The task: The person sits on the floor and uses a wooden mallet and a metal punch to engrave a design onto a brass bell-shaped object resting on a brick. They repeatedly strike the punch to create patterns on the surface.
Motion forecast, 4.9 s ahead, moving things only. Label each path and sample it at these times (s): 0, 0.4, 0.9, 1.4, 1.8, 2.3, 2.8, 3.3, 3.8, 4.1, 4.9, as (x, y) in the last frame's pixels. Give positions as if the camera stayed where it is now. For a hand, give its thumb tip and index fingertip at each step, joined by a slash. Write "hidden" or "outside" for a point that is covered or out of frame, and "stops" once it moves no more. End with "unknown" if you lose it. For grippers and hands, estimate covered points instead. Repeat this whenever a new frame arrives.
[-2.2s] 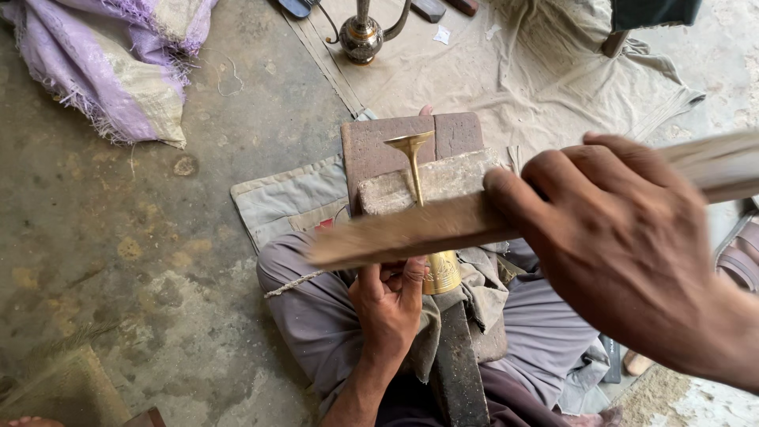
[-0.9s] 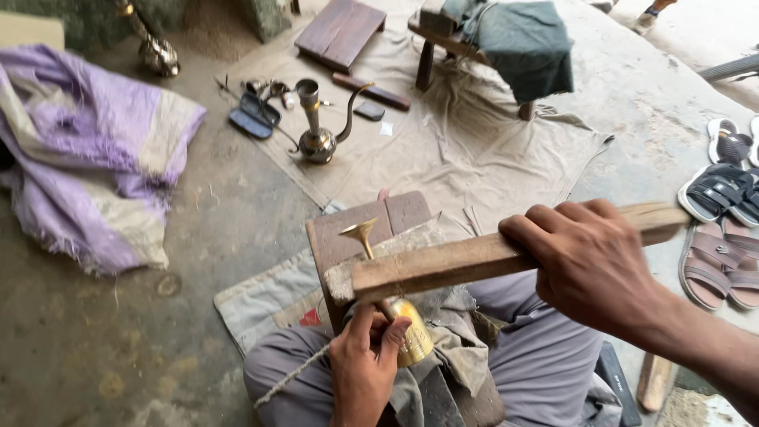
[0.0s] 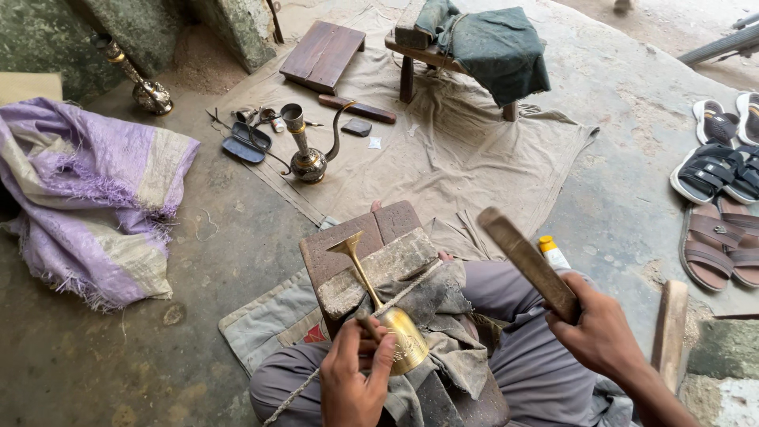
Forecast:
wooden mallet stick: (536, 273) (583, 331) (581, 329) (588, 328) (597, 277) (566, 280) (508, 259) (518, 269) (488, 255) (439, 254) (548, 264)
metal punch: (374, 332) (368, 348) (349, 340) (361, 327) (410, 308) (432, 315) (401, 325) (358, 339) (363, 340) (362, 344) (411, 304)
left hand: (388, 335)/(381, 328) (414, 351)/(374, 342) (375, 332)/(366, 338) (384, 337)/(367, 327) (429, 333)/(412, 294) (414, 324)/(434, 302) (417, 341)/(400, 299) (389, 334)/(373, 332) (392, 335)/(375, 339) (390, 334)/(374, 334) (424, 330)/(408, 293)
right hand: (547, 314)/(555, 291) (556, 338)/(576, 315) (554, 333)/(574, 308) (558, 337)/(573, 329) (569, 317)/(580, 290) (563, 289)/(565, 268) (531, 266)/(518, 240) (536, 275)/(515, 241) (510, 254)/(491, 222) (470, 251)/(453, 219) (568, 272)/(560, 249)

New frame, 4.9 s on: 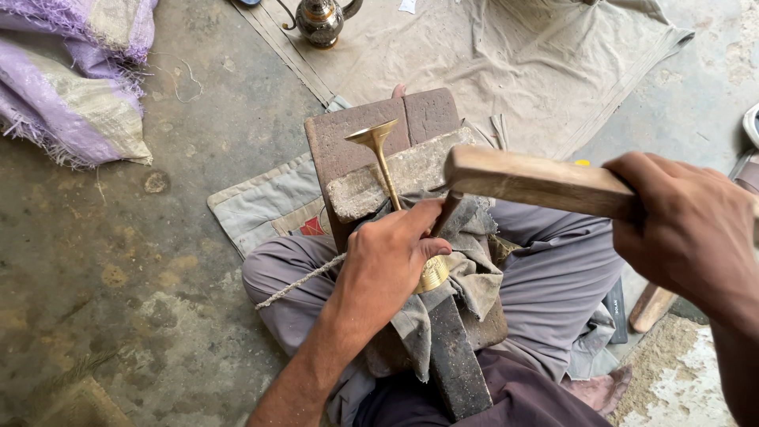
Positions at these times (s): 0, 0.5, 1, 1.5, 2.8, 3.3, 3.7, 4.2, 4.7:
wooden mallet stick: (599, 193) (601, 260) (591, 321) (583, 267) (636, 205) (630, 170) (594, 172) (439, 201) (493, 200)
metal punch: (444, 216) (481, 239) (490, 288) (471, 250) (474, 221) (463, 213) (443, 205) (343, 246) (371, 232)
left hand: (454, 246)/(442, 203) (457, 254)/(477, 234) (459, 274)/(487, 274) (441, 260)/(467, 246) (444, 232)/(467, 216) (437, 221)/(466, 197) (439, 220)/(443, 195) (373, 246)/(360, 239) (400, 235)/(380, 224)
right hand: (620, 206)/(619, 178) (588, 274)/(606, 257) (541, 289)/(583, 283) (569, 273)/(601, 258) (584, 240)/(609, 220) (586, 212)/(604, 192) (581, 194)/(590, 162) (430, 236)/(465, 214) (466, 227)/(475, 206)

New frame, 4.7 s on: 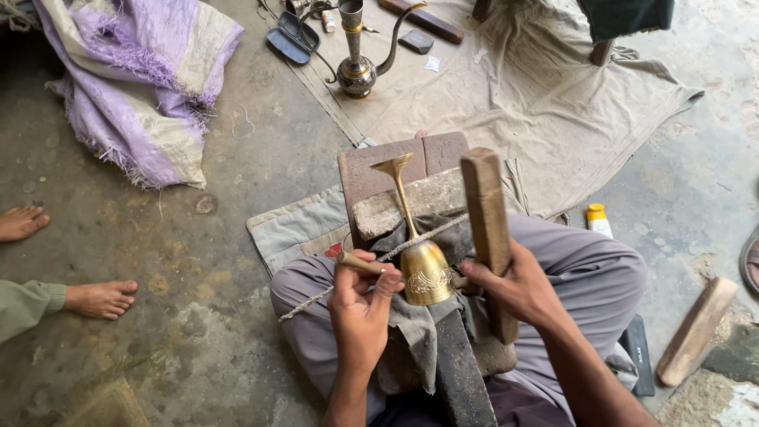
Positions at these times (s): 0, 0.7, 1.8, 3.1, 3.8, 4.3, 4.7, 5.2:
wooden mallet stick: (492, 246) (531, 194) (592, 275) (530, 232) (451, 256) (439, 267) (524, 218) (574, 219)
metal punch: (368, 267) (409, 250) (386, 256) hidden hidden hidden hidden (415, 261)
left hand: (393, 272)/(377, 261) (433, 262)/(415, 248) (414, 262)/(400, 252) (412, 280)/(398, 270) (408, 292)/(392, 280) (415, 284)/(401, 277) (416, 276)/(404, 265) (433, 269)/(414, 259)
right hand: (463, 270)/(476, 251) (545, 227)/(553, 193) (579, 297)/(594, 274) (514, 212)/(509, 191) (440, 234)/(449, 213) (443, 238)/(434, 214) (514, 201)/(501, 193) (596, 227)/(576, 198)

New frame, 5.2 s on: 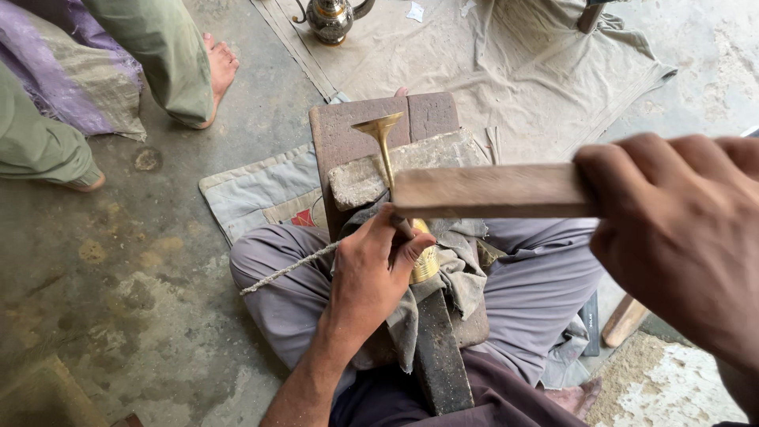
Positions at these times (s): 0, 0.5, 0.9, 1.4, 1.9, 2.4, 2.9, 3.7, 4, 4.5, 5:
wooden mallet stick: (587, 190) (612, 218) (602, 179) (573, 191) (588, 156) (557, 147) (556, 137) (573, 158) (563, 144) (573, 204) (572, 220)
metal punch: (406, 230) (451, 216) (452, 216) (404, 220) (377, 208) (380, 208) (385, 209) (417, 213) (427, 198) (425, 190) (450, 196)
left hand: (426, 239)/(404, 228) (444, 237)/(448, 203) (433, 230)/(449, 212) (424, 235)/(403, 220) (409, 215)/(385, 223) (408, 212)/(386, 217) (414, 215)/(394, 218) (432, 221)/(406, 218) (448, 223)/(424, 201) (441, 209)/(425, 187) (443, 215)/(440, 200)
right hand: (609, 200)/(594, 168) (606, 248)/(626, 208) (572, 227)/(582, 199) (582, 195)/(577, 174) (608, 163)/(599, 125) (530, 132)/(529, 124) (540, 132)/(542, 128) (570, 162)/(559, 150) (589, 181)/(578, 161) (565, 250)/(586, 201) (580, 250)/(594, 215)

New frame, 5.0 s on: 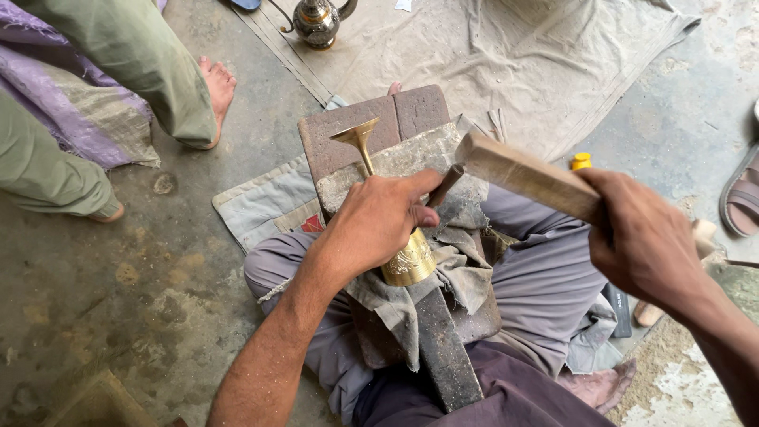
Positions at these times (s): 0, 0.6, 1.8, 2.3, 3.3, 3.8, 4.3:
wooden mallet stick: (581, 199) (590, 150) (552, 150) (541, 113) (570, 123) (605, 104) (493, 120)
metal punch: (441, 191) (438, 194) (380, 219) (383, 215) (426, 200) (409, 198) (390, 215)
left hand: (435, 211)/(432, 196) (434, 215)/(430, 199) (404, 231)/(390, 223) (408, 224)/(391, 226) (440, 226)/(419, 205) (426, 220)/(408, 181) (415, 228)/(396, 220)
right hand: (592, 230)/(605, 191) (601, 192)/(593, 150) (575, 152)/(548, 121) (562, 144)/(550, 87) (571, 181)/(574, 140) (561, 189)/(565, 134) (534, 154)/(510, 138)

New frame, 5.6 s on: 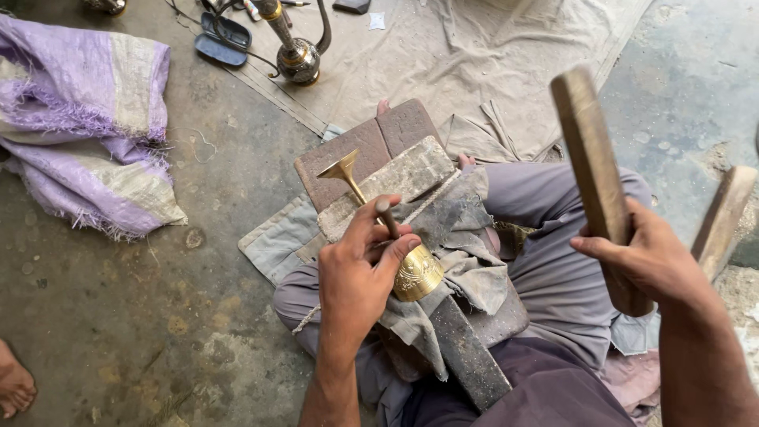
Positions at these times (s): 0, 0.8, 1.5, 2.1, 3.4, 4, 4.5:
wooden mallet stick: (601, 196) (479, 118) (474, 161) (471, 139) (481, 158) (496, 159) (517, 110)
metal punch: (390, 223) (411, 210) (416, 211) (409, 208) (403, 219) (404, 213) (415, 233)
left hand: (414, 241)/(396, 206) (431, 226)/(417, 213) (432, 224)/(417, 194) (430, 226)/(419, 200) (423, 231)/(413, 208) (423, 228)/(418, 206) (435, 242)/(420, 222)
right hand: (575, 241)/(592, 217) (517, 161)/(498, 125) (525, 158)/(506, 140) (520, 154)/(504, 139) (526, 161)/(512, 153) (552, 163)/(535, 153) (518, 183)/(522, 135)

